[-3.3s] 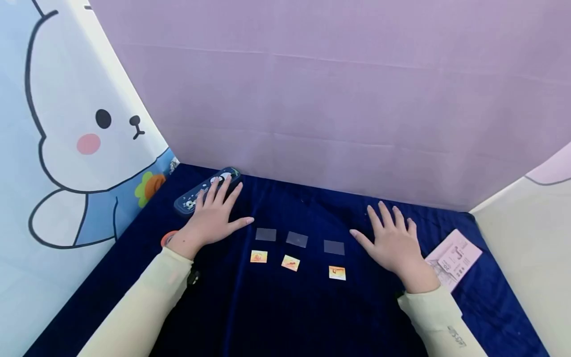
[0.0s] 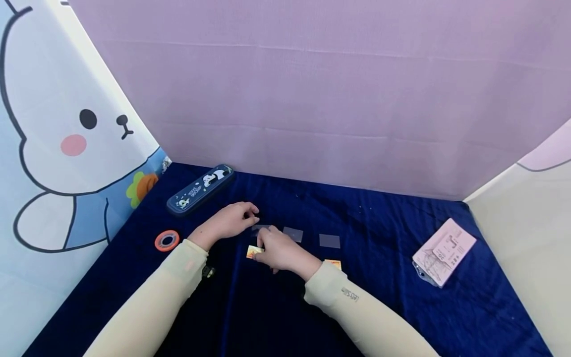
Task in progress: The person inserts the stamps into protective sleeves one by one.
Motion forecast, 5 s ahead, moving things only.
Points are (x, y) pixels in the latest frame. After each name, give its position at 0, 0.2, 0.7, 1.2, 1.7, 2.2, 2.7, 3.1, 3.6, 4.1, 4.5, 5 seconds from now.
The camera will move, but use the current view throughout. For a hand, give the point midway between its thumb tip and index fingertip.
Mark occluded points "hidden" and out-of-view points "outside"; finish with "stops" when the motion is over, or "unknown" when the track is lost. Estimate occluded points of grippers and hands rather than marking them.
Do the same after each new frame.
yellow and orange stamp: (254, 252) (253, 252) (251, 250) (258, 246) (261, 255) (261, 257) (262, 256) (264, 256) (265, 254) (268, 248) (275, 239) (282, 221)
left hand: (256, 216) (256, 216) (256, 216) (257, 218) (259, 228) (258, 231) (258, 231) (258, 231) (257, 230) (256, 229) (260, 229) (262, 229)
right hand: (254, 256) (254, 255) (251, 255) (257, 246) (258, 255) (257, 258) (260, 256) (260, 255) (262, 254) (266, 247) (273, 238) (280, 220)

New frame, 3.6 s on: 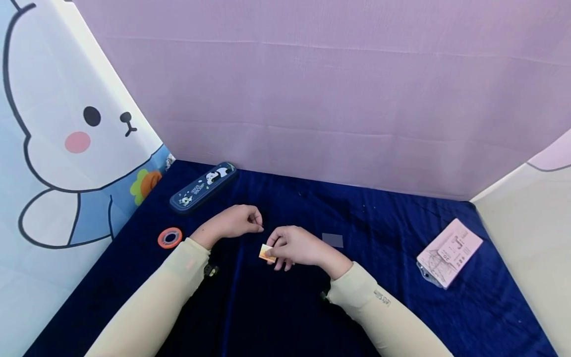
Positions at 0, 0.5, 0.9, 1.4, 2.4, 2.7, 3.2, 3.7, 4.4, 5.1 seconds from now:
yellow and orange stamp: (267, 253) (270, 247) (277, 238) (285, 220) (287, 218) (287, 218) (286, 218) (284, 221) stops
left hand: (259, 228) (259, 227) (262, 228) (264, 228) (267, 226) (267, 226) (268, 224) stops
right hand: (264, 253) (268, 246) (275, 237) (282, 219) (284, 216) (284, 216) (283, 216) (281, 219) (280, 222) (281, 224)

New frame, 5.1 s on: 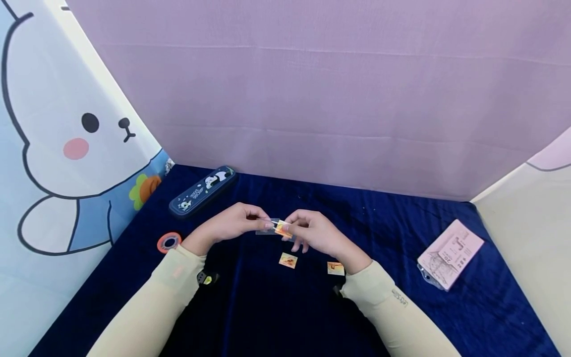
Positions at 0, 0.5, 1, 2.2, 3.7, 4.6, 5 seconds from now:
clear plastic sleeve: (268, 226) (269, 225) (270, 224) (278, 224) stops

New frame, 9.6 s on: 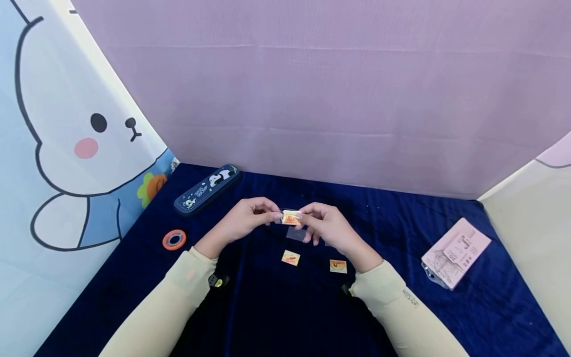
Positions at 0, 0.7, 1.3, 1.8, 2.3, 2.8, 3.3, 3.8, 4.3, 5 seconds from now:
yellow and orange stamp: (292, 217) (291, 216) (291, 216) (291, 217) (291, 216) (290, 216) (288, 218) (277, 214) (265, 220) (259, 227)
clear plastic sleeve: (289, 217) (288, 216) (289, 215) (289, 216) (290, 216) (290, 216) (289, 218) (279, 214) (267, 220) (261, 227)
left hand: (279, 215) (279, 214) (279, 214) (280, 214) (280, 215) (280, 215) (281, 215) (268, 213) (257, 219) (251, 225)

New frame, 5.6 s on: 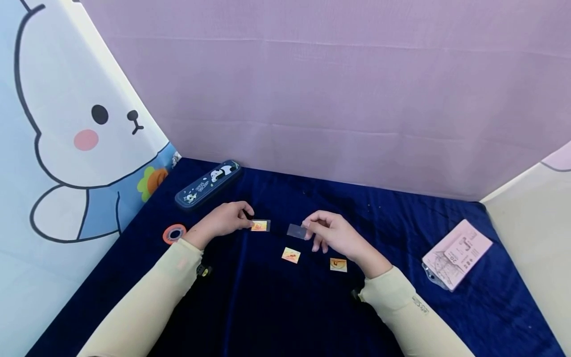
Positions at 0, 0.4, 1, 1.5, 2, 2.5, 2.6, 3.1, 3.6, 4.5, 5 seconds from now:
yellow and orange stamp: (291, 255) (291, 255) (291, 255) (291, 255) (291, 255) (291, 255) (290, 255) (291, 255) (291, 255) (298, 250) (303, 251)
left hand: (251, 220) (252, 218) (264, 216) (273, 217) (279, 217) (282, 217) stops
right hand: (302, 225) (303, 223) (300, 225) (295, 231) (292, 249) (292, 251) (291, 252) (290, 256) (293, 256) (300, 252) (304, 251)

